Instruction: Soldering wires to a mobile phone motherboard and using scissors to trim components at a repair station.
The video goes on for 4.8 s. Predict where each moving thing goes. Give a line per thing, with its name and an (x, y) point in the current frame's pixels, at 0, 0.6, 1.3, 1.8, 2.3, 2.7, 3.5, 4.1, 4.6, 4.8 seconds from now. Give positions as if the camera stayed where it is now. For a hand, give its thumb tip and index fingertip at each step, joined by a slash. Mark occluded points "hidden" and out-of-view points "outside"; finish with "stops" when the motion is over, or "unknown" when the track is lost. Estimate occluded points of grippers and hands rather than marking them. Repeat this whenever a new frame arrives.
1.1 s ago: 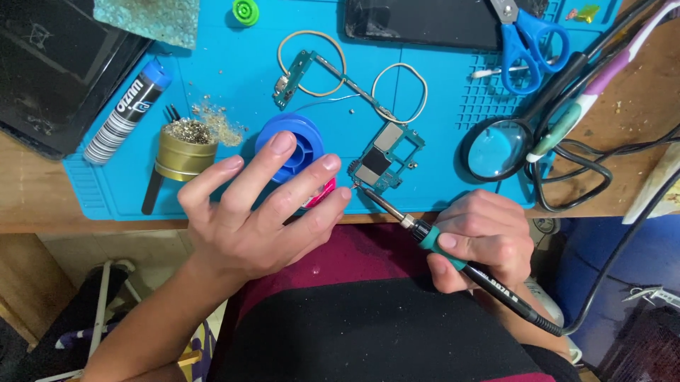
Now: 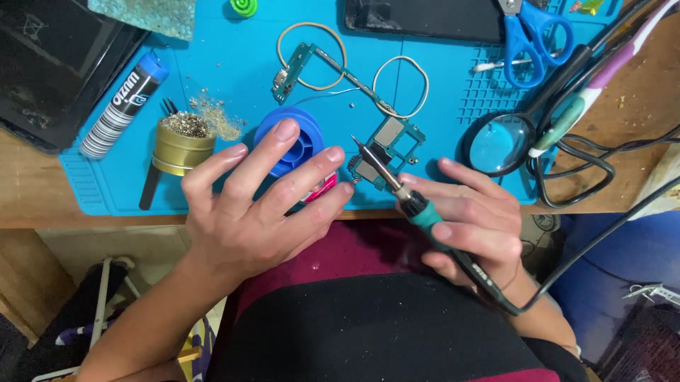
soldering iron with teal grip: (425, 218) (451, 223) (449, 236) (466, 215) (554, 243) (511, 237) (458, 201) (457, 196) (452, 192) (453, 191)
pink desoldering wick spool: (319, 188) (312, 181) (330, 169) (312, 176) (313, 179) (313, 179) (327, 191) (318, 197) hidden hidden
blue solder wire spool: (289, 142) (289, 142) (289, 142) (289, 142) (289, 142) (289, 142) (289, 142) (269, 131) (264, 130) (264, 130)
left hand: (350, 182)/(347, 176) (340, 170)/(338, 182) (337, 162)/(343, 176) (343, 166)/(335, 187) (249, 205)/(234, 219) (339, 184)/(333, 186) (358, 195)/(354, 198) (359, 162)/(362, 184) (349, 164)/(357, 177) (366, 162)/(355, 179)
right hand: (429, 260)/(437, 239) (459, 270)/(471, 240) (465, 261)/(468, 245) (457, 263)/(445, 231) (518, 285)/(489, 259) (446, 276)/(459, 256) (414, 227)/(416, 213) (420, 235)/(417, 208) (411, 222)/(410, 204) (416, 233)/(410, 205)

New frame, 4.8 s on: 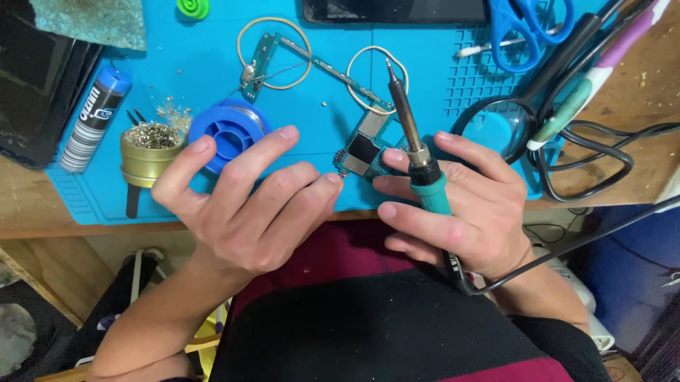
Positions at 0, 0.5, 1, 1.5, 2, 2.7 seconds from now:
soldering iron with teal grip: (431, 195) (476, 210) (444, 231) stops
left hand: (328, 170)/(324, 186) (333, 164)/(324, 185) (328, 164)/(330, 180) (332, 161)/(329, 179) (336, 163)/(332, 187) (353, 170)/(340, 183)
right hand: (392, 241)/(384, 212) (483, 302)/(459, 232) (453, 251)/(464, 238) (446, 248)/(455, 234) stops

